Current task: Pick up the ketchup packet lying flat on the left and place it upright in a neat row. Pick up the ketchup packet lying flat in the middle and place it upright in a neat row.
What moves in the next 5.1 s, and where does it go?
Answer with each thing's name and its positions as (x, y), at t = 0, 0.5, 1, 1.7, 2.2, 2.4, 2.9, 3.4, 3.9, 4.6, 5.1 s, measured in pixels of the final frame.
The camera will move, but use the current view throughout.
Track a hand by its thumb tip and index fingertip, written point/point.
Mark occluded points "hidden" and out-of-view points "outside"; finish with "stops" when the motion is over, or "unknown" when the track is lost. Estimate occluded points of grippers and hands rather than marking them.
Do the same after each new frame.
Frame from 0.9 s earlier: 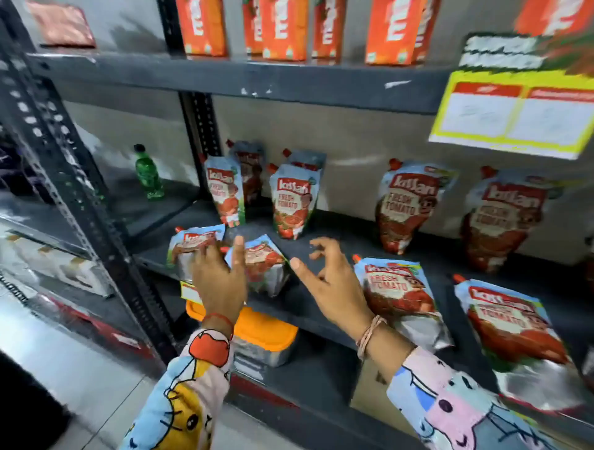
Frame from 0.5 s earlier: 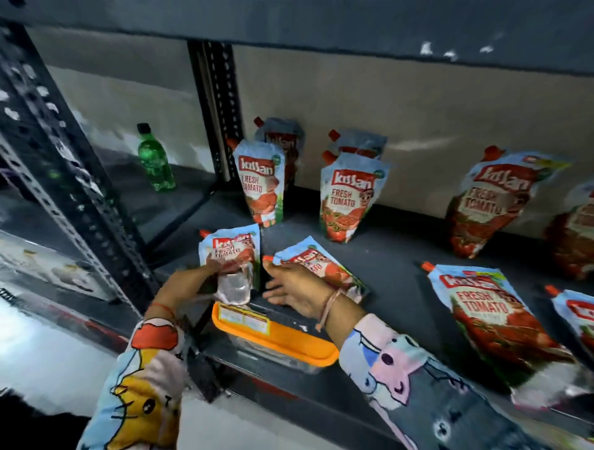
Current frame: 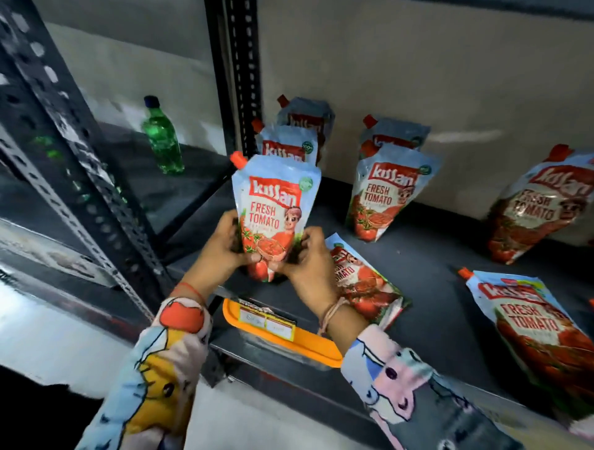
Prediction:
small Kissan ketchup pouch: (271, 215) (271, 234) stops
small Kissan ketchup pouch: (361, 282) (361, 282) (378, 262) (339, 251) stops
large Kissan ketchup pouch: (531, 334) (531, 334) (531, 334) (531, 334) (556, 365) (582, 312) outside outside stops
left hand: (263, 262)/(251, 220) (289, 287)/(288, 301) (382, 313)/(364, 294) (411, 325)/(404, 316) outside/(572, 369) outside/(578, 311) (554, 374)/(521, 317) outside outside outside outside
right hand: (266, 267)/(294, 243) (372, 263)/(384, 279) (384, 304)/(395, 273) (574, 331)/(589, 314) outside/(572, 367) outside outside outside outside outside outside

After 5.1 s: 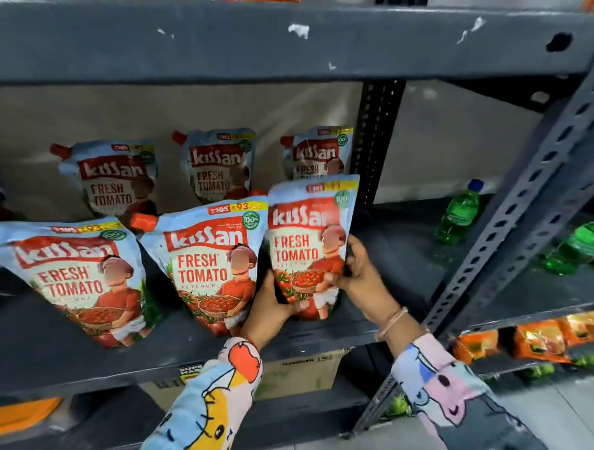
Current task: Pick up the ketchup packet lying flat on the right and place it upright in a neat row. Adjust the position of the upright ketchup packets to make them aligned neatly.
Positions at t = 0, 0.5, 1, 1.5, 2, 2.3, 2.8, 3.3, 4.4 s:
large Kissan ketchup pouch: (84, 280) (84, 280) (84, 280) (84, 280) (84, 280) (84, 280) (88, 282) (99, 281) (99, 281)
large Kissan ketchup pouch: (210, 265) (210, 265) (210, 265) (218, 261) (242, 263) (247, 265) (247, 265) (247, 265) hidden
large Kissan ketchup pouch: (309, 246) (340, 247) (372, 251) (372, 251) (372, 251) (372, 251) (372, 251) hidden hidden
left hand: (315, 305)/(295, 265) (343, 314)/(312, 263) (352, 320)/(321, 279) (229, 327)/(198, 282) (241, 327)/(215, 286) (116, 361)/(70, 336) (102, 339)/(94, 298) outside outside
right hand: (323, 280)/(329, 238) (338, 310)/(355, 268) (360, 314)/(391, 277) (227, 323)/(244, 274) (255, 321)/(279, 278) (152, 365)/(166, 325) (103, 338)/(132, 289) (40, 384)/(96, 345) outside

